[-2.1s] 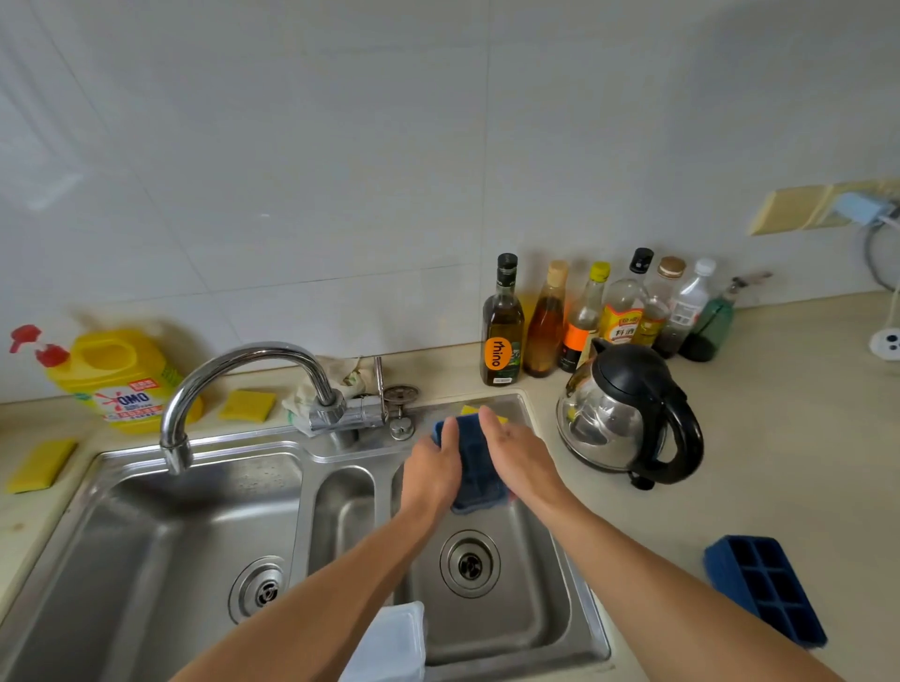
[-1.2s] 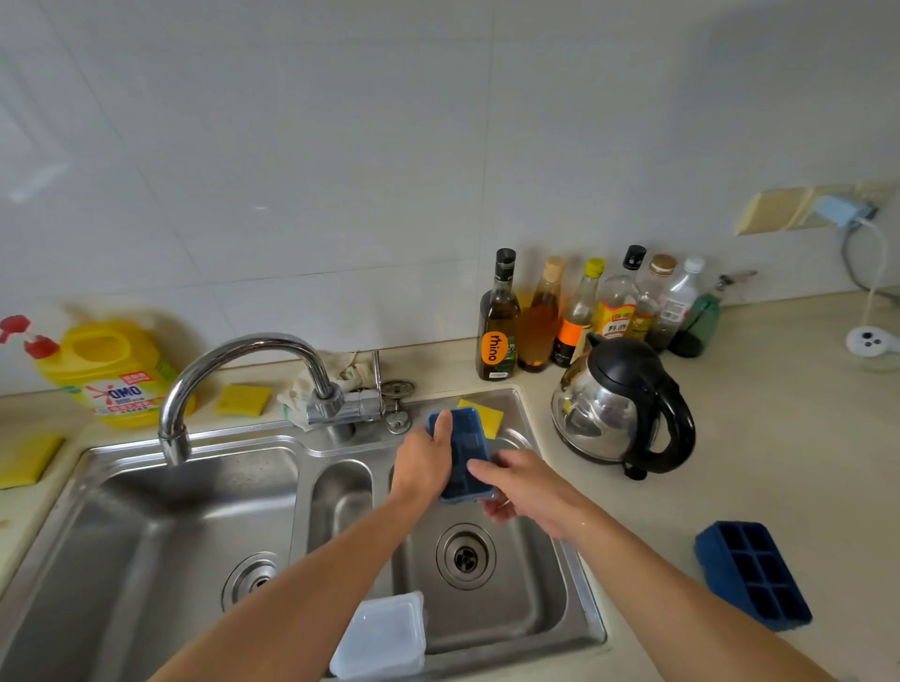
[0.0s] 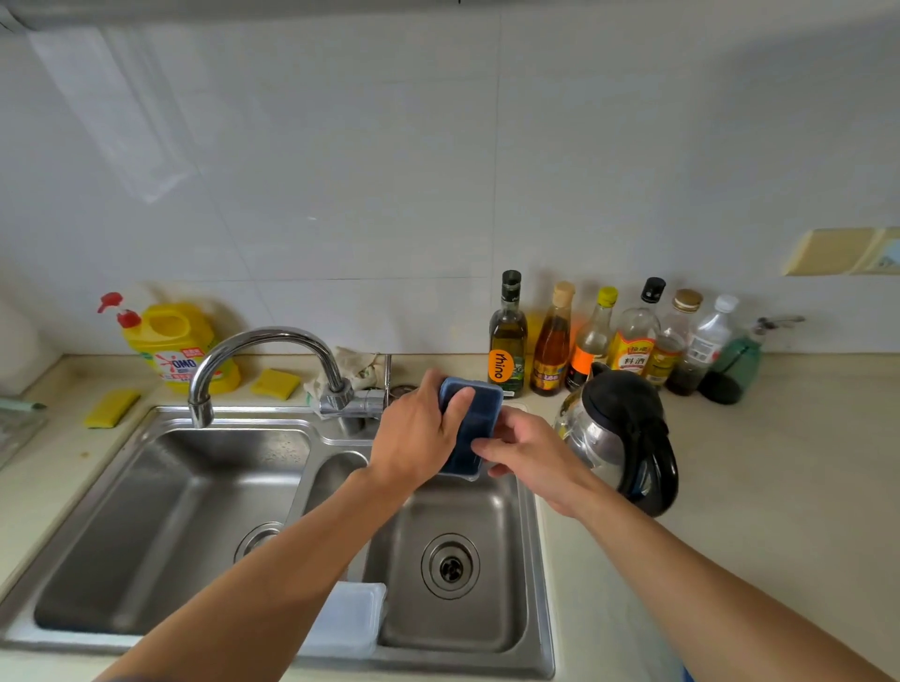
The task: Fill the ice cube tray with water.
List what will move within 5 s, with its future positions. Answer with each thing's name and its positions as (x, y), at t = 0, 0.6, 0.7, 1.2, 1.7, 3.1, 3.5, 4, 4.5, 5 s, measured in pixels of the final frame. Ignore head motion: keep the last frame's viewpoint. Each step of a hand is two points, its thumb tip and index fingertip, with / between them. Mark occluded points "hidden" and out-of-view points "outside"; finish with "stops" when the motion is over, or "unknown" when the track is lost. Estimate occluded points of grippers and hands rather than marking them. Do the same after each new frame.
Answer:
blue ice cube tray with clear lid: (468, 426) (472, 455) (492, 457) (782, 515) (806, 603) stops
blue ice cube tray: (732, 636) (732, 636) (732, 636) (732, 636) (737, 649) (761, 645) (614, 598) (450, 536) (449, 555) (452, 554)
left hand: (465, 384)/(448, 388) (468, 410)/(462, 421) (483, 405)/(487, 431) (678, 550)/(657, 559) (700, 642)/(689, 624) (716, 594)/(707, 584) (568, 569)/(570, 572) (420, 530)/(420, 538) (427, 553)/(421, 560) (437, 527)/(436, 539)
right hand: (471, 439)/(465, 419) (476, 466)/(475, 456) (500, 462)/(499, 469) (812, 530)/(802, 555) (837, 609)/(853, 624) (802, 645)/(771, 624) (655, 580)/(641, 549) (476, 532)/(474, 530) (468, 557)/(464, 547) (488, 534)/(496, 518)

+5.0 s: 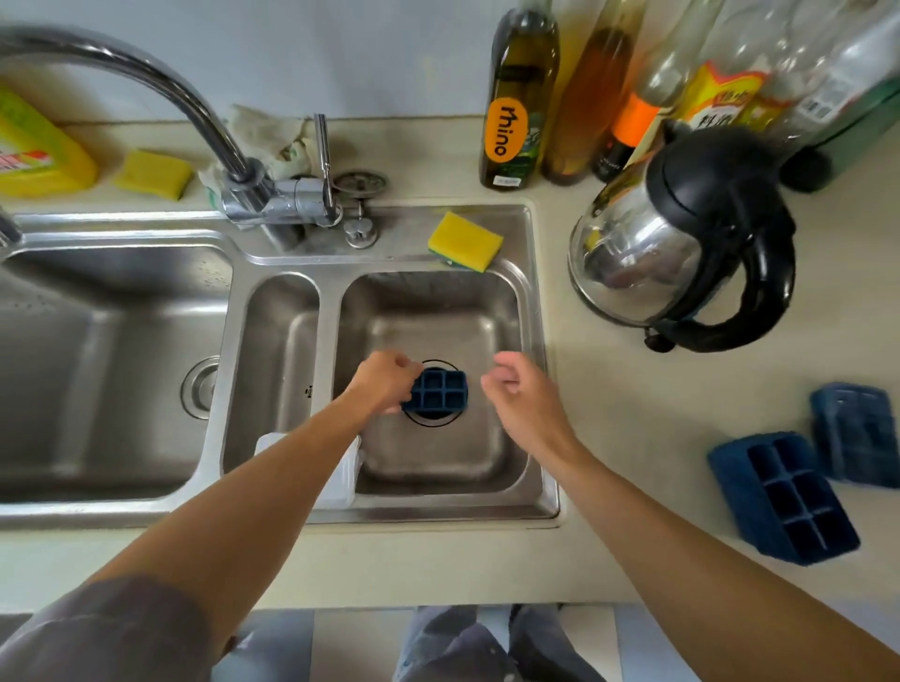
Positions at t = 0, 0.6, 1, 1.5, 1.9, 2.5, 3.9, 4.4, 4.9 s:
blue ice cube tray: (436, 391) (420, 400) stops
steel kettle with black handle: (678, 236) (678, 236) (669, 244) (654, 327) (616, 416) (521, 458) (500, 451) stops
left hand: (416, 364)/(416, 376) (502, 371)/(511, 389) (486, 393)/(496, 409) (510, 399)/(518, 413) (498, 436)/(506, 426) (429, 444)/(465, 457) (404, 441)/(446, 461) stops
right hand: (484, 376)/(492, 353) (811, 218)/(781, 256) (814, 228)/(718, 309) (789, 350)/(709, 417) (740, 468)/(718, 542) (605, 494)/(617, 605) (530, 421)/(553, 529) (525, 409)/(550, 518) (522, 403)/(547, 511)

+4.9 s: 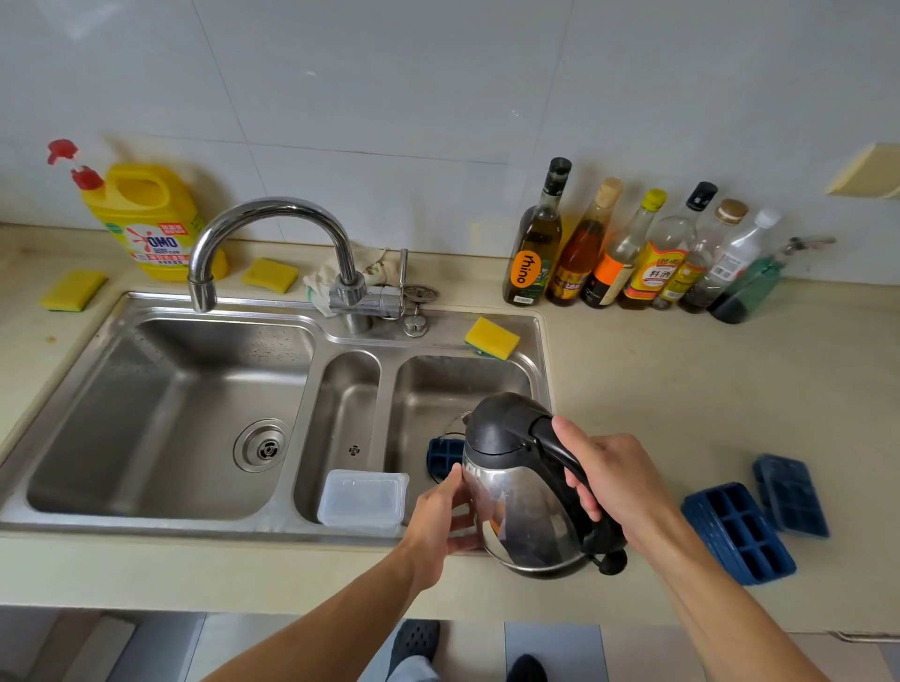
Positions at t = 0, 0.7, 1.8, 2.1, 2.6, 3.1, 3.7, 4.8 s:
steel kettle with black handle: (525, 484) (528, 490) (544, 503) (556, 505) (565, 504) (559, 496) (555, 493) (558, 489)
left hand: (457, 470)/(481, 493) (457, 477)/(484, 498) (472, 485)/(498, 510) (479, 485)/(508, 511) (487, 481)/(512, 506) (483, 478)/(504, 500) (478, 476)/(499, 498) (481, 462)/(503, 485)
right hand: (555, 417)/(572, 487) (557, 422)/(576, 491) (579, 434)/(596, 506) (595, 435)/(612, 510) (606, 432)/(620, 505) (598, 424)/(613, 498) (591, 421)/(606, 494) (599, 416)/(605, 490)

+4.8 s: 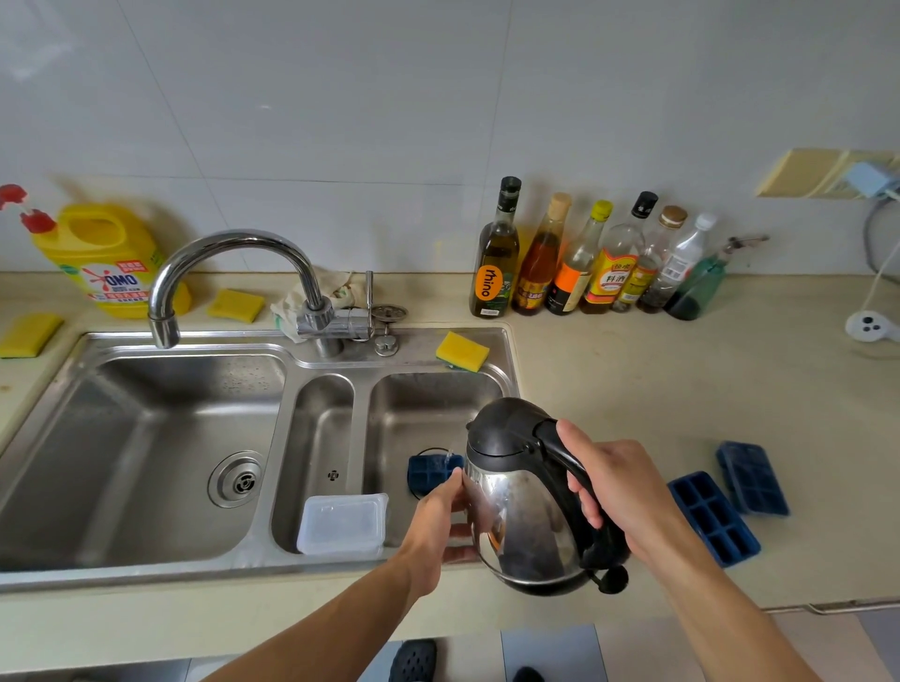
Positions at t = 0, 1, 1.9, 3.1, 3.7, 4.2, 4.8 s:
steel kettle with black handle: (530, 494) (576, 406) (600, 368) (559, 491) (549, 486) (542, 483) (538, 488)
left hand: (457, 475)/(480, 495) (527, 372)/(537, 366) (569, 358)/(569, 342) (482, 487)/(509, 530) (471, 482)/(499, 527) (461, 481)/(491, 520) (457, 486)/(488, 524)
right hand: (560, 420)/(571, 490) (651, 372)/(629, 424) (664, 355)/(650, 395) (594, 430)/(606, 498) (572, 417)/(591, 485) (560, 413)/(577, 478) (553, 417)/(571, 481)

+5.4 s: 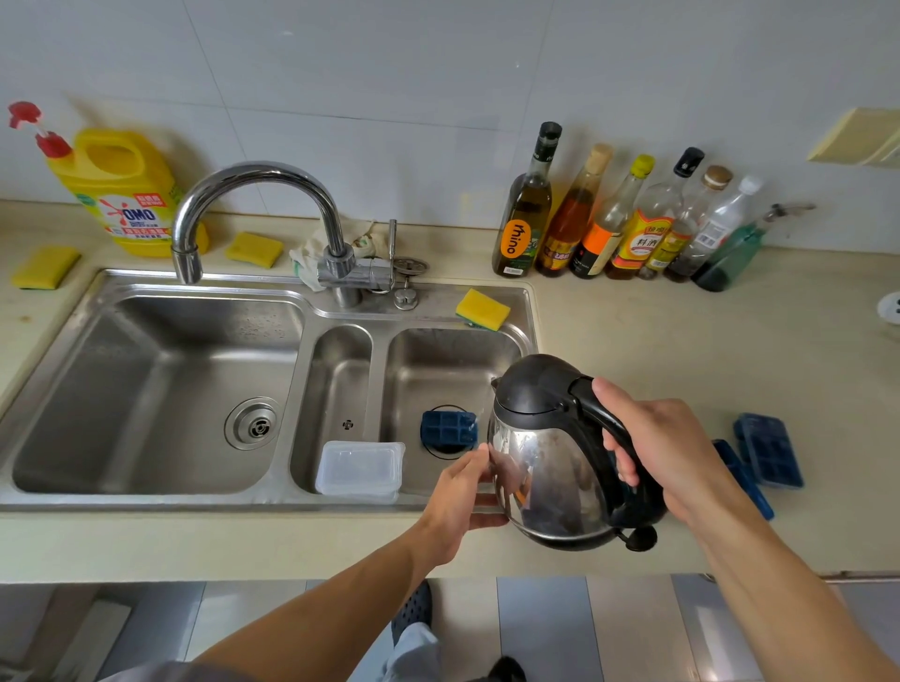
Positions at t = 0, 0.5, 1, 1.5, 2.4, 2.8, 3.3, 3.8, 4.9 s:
steel kettle with black handle: (560, 451) (571, 417) (613, 337) (624, 306) (637, 304) stops
clear plastic tray lid: (360, 467) (360, 467) (360, 467) (360, 467) (362, 463) (384, 440) (459, 410) (452, 422) (454, 410)
left hand: (484, 445)/(509, 481) (501, 403)/(513, 409) (586, 335)/(582, 317) (600, 313)/(604, 301) (324, 461)/(323, 466) (345, 435)/(342, 431) (428, 410)/(428, 407) (423, 424)/(422, 415) (447, 388)/(438, 400)
right hand: (592, 380)/(605, 446) (637, 359)/(629, 421) (702, 300)/(688, 347) (720, 273)/(720, 279) (401, 467)/(410, 472) (415, 438)/(423, 447) (487, 426)/(482, 423) (475, 429)/(468, 431) (482, 422)/(475, 428)

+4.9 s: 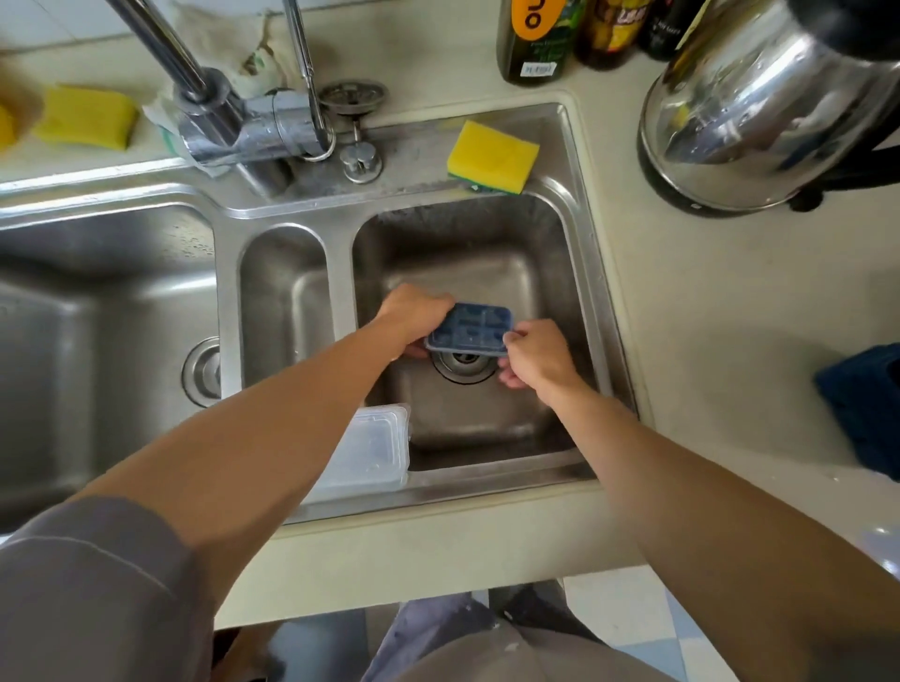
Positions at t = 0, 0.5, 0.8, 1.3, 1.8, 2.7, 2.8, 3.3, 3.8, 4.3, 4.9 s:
blue ice cube tray: (468, 330) (494, 331) (521, 352) (535, 350) (644, 229) (668, 274) (662, 265) (519, 150) (574, 159) outside outside
clear plastic tray lid: (468, 328) (492, 326) (518, 344) (529, 340) (627, 226) (641, 266) (634, 257) (509, 150) (557, 159) outside outside
left hand: (453, 298)/(443, 315) (446, 247)/(446, 291) (460, 250)/(473, 299) (476, 226)/(477, 278) (579, 103)/(546, 197) (636, 131)/(582, 154) (634, 120)/(576, 138) (477, 9)/(449, 77) (546, 15)/(512, 82) outside outside
right hand: (511, 337)/(502, 345) (540, 272)/(537, 332) (528, 258)/(549, 341) (542, 225)/(551, 330) (698, 131)/(645, 250) (686, 8)/(654, 190) outside/(626, 173) (524, 223)/(512, 219) (563, 248)/(531, 205) outside outside

